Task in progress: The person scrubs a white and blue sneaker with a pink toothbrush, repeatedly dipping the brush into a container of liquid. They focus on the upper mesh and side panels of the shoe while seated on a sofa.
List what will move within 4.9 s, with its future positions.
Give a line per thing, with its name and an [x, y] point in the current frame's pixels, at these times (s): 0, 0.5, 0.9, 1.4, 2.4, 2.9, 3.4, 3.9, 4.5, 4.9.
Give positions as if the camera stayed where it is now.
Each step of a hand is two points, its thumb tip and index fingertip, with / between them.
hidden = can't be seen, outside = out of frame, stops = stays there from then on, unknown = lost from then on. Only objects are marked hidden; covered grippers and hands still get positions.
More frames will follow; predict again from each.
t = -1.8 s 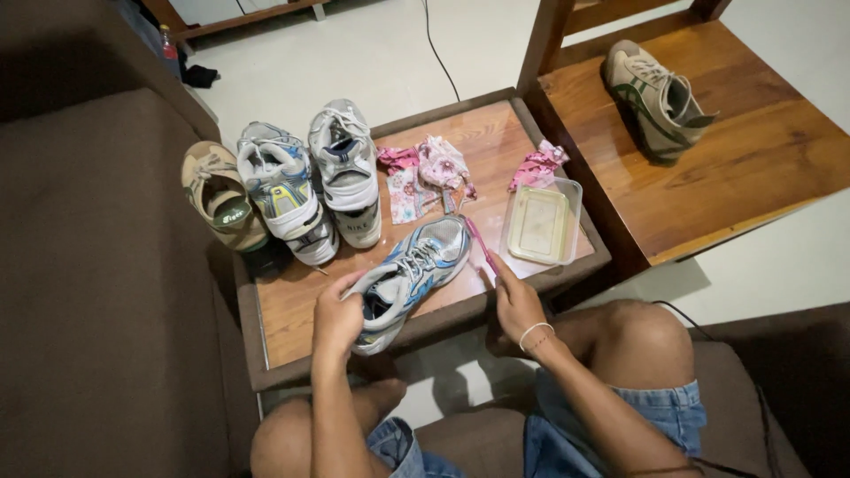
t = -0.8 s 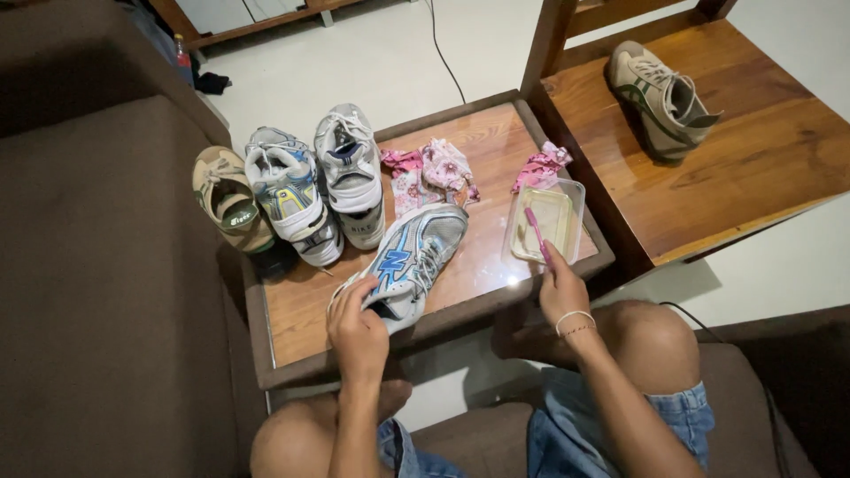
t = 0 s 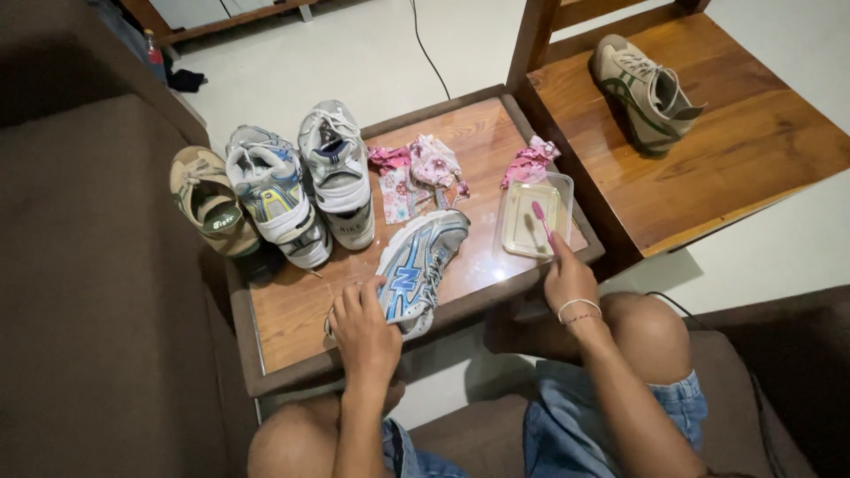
white and blue sneaker: [414, 270] [412, 271] [411, 272] [408, 267] [413, 264] [411, 265] [403, 267] [401, 268] [391, 266] [397, 261]
pink toothbrush: [546, 226] [459, 248] [420, 292] [446, 254] [410, 294] [444, 240] [411, 291] [421, 262] [434, 248] [417, 283]
left hand: [378, 326]/[381, 282] [382, 326]/[379, 280] [382, 324]/[371, 274] [382, 315]/[370, 270] [386, 310]/[361, 262] [387, 311]/[356, 263] [383, 313]/[354, 263] [378, 330]/[341, 278] [353, 313]/[313, 287] [363, 310]/[323, 279]
right hand: [556, 265]/[552, 235] [485, 287]/[470, 255] [461, 311]/[434, 293] [476, 284]/[463, 272] [449, 309]/[423, 294] [477, 274]/[458, 251] [450, 305]/[422, 289] [457, 286]/[436, 264] [468, 282]/[445, 259] [447, 306]/[421, 287]

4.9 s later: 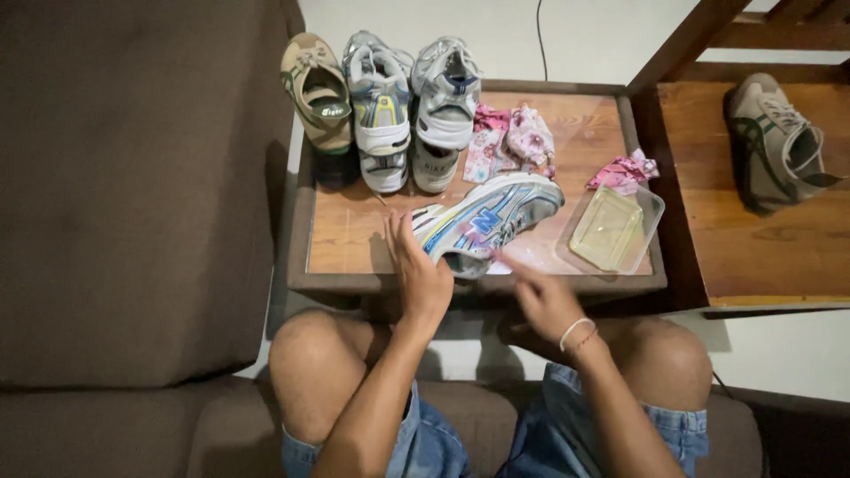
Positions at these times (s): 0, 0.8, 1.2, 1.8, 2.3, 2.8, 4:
white and blue sneaker: [485, 223] [488, 222] [489, 222] [492, 238] [501, 233] [504, 229] [500, 226]
pink toothbrush: [494, 252] [513, 225] [540, 220] [536, 247] [637, 229] [646, 244] [534, 232]
left hand: [432, 258]/[409, 214] [439, 261]/[412, 214] [446, 257]/[421, 213] [438, 265]/[437, 224] [474, 246]/[484, 247] [492, 252]/[498, 261] [458, 236]/[468, 236]
right hand: [515, 285]/[496, 257] [536, 261]/[521, 237] [551, 265]/[541, 241] [553, 280]/[537, 252] [635, 264]/[642, 238] [646, 276]/[651, 251] [550, 274]/[545, 241]

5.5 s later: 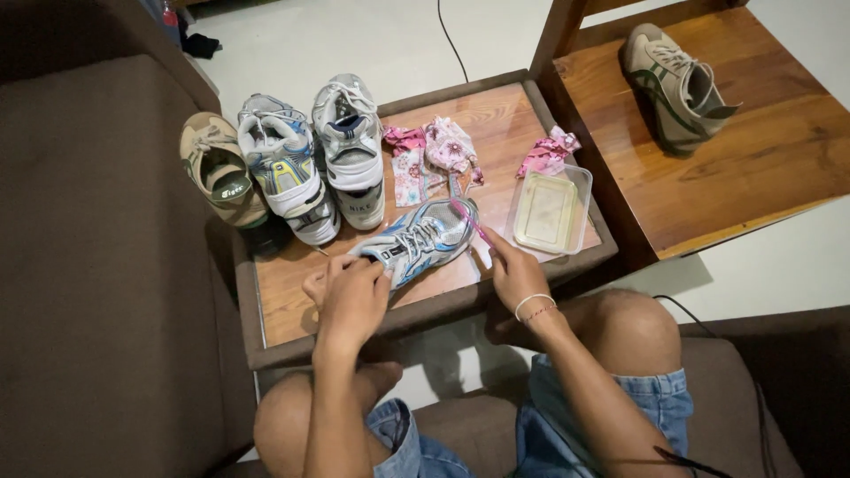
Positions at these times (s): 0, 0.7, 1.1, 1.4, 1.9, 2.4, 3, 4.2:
white and blue sneaker: [412, 246] [416, 243] [417, 246] [427, 262] [429, 262] [411, 256] [409, 256] [400, 266]
pink toothbrush: [474, 224] [564, 199] [553, 215] [474, 237] [474, 251] [471, 242] [411, 272] [386, 294]
left hand: [385, 276]/[384, 283] [397, 300]/[381, 268] [399, 289]/[391, 282] [399, 288]/[387, 277] [401, 279]/[385, 274] [381, 265]/[367, 268] [342, 254]/[359, 268] [310, 262]/[345, 261]
right hand: [492, 256]/[482, 227] [566, 243]/[560, 214] [559, 249]/[557, 223] [504, 274]/[486, 250] [505, 288]/[487, 267] [502, 279]/[486, 251] [451, 300]/[428, 278] [431, 312]/[406, 298]

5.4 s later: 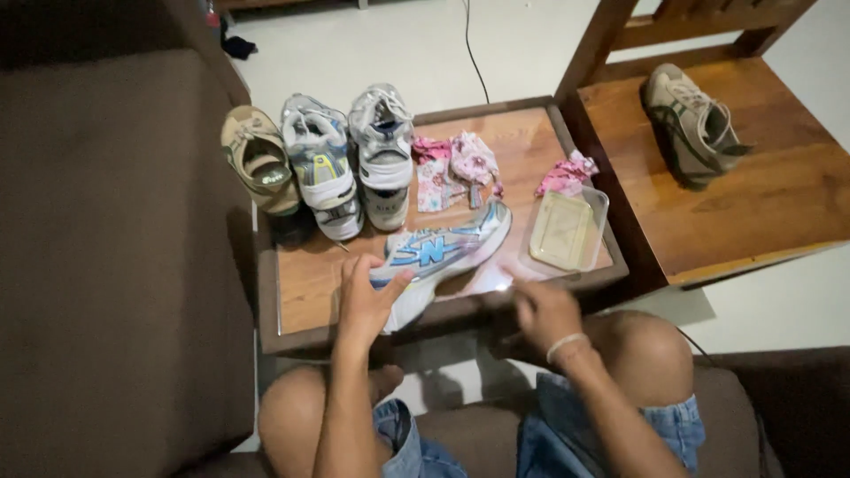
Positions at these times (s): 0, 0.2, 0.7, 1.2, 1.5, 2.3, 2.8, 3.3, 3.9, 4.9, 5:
pink toothbrush: [489, 263] [491, 264] [526, 227] [510, 255] [495, 265] [576, 243] [486, 237] [430, 277] [446, 245] [463, 253] [457, 263]
left hand: [412, 271]/[383, 265] [424, 291]/[385, 270] [428, 291]/[390, 274] [424, 291]/[387, 277] [423, 292]/[387, 278] [380, 269]/[382, 254] [376, 289]/[379, 268] [378, 307]/[382, 292] [396, 310]/[367, 269] [399, 307]/[347, 265] [399, 305]/[344, 267]
right hand: [515, 298]/[506, 283] [517, 305]/[503, 286] [548, 266]/[539, 242] [536, 288]/[518, 263] [532, 295]/[517, 274] [579, 281]/[582, 249] [502, 280]/[493, 244] [472, 308]/[447, 282] [476, 287]/[461, 259] [488, 286]/[473, 260] [483, 299]/[473, 281]

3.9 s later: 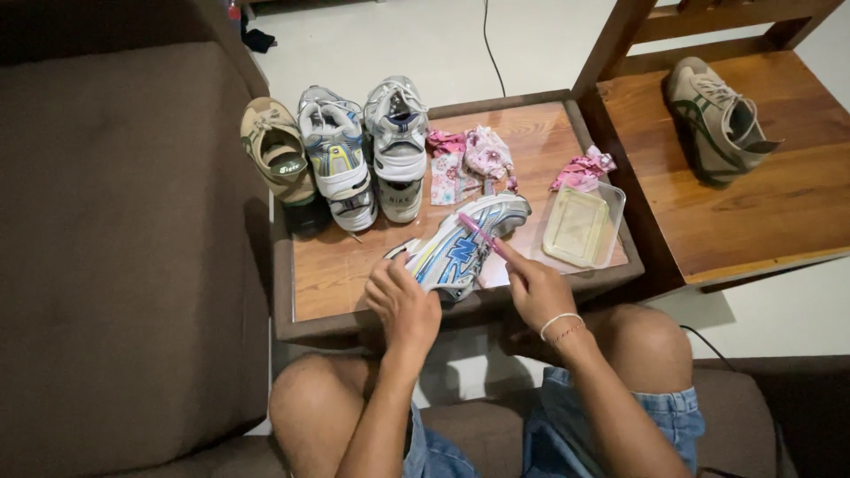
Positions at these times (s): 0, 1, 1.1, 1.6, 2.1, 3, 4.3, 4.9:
pink toothbrush: [482, 234] [499, 242] [493, 252] [489, 260] [517, 237] [581, 238] [475, 285] [483, 273]
left hand: [429, 297]/[403, 255] [433, 294]/[383, 252] [432, 293]/[379, 253] [432, 292]/[379, 253] [431, 293]/[383, 254] [432, 298]/[404, 248] stops
right hand: [512, 276]/[497, 248] [524, 275]/[509, 249] [519, 288]/[508, 270] [519, 290]/[506, 274] [538, 279]/[526, 251] [587, 282]/[585, 245] [507, 308]/[483, 286] [515, 300]/[494, 281]

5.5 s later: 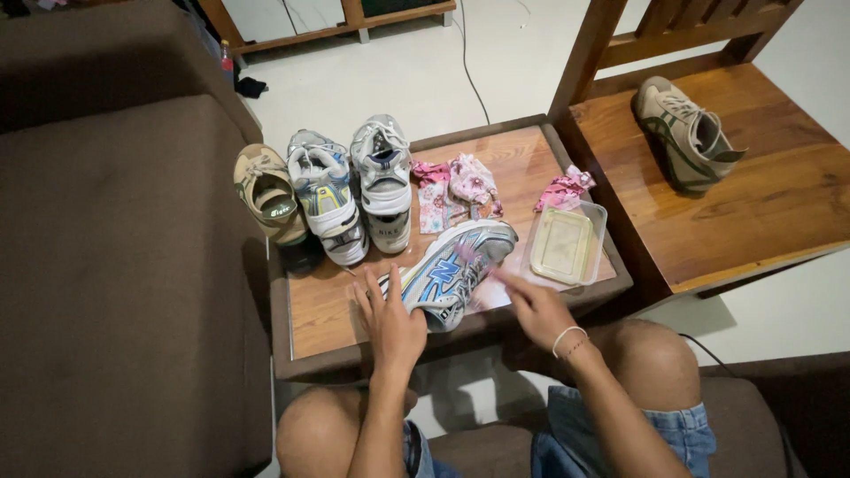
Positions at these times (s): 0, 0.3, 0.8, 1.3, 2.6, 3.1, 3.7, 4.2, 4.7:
pink toothbrush: [482, 264] [485, 262] [487, 284] [582, 253] [500, 260] [595, 249] [548, 256] [443, 293] [471, 263]
right hand: [508, 292]/[491, 272] [513, 290]/[495, 265] [521, 314]/[502, 294] [592, 289]/[587, 261] [521, 290]/[510, 265] [600, 281]/[599, 252] [558, 286]/[548, 257] [482, 324]/[456, 306] [498, 291]/[480, 266]

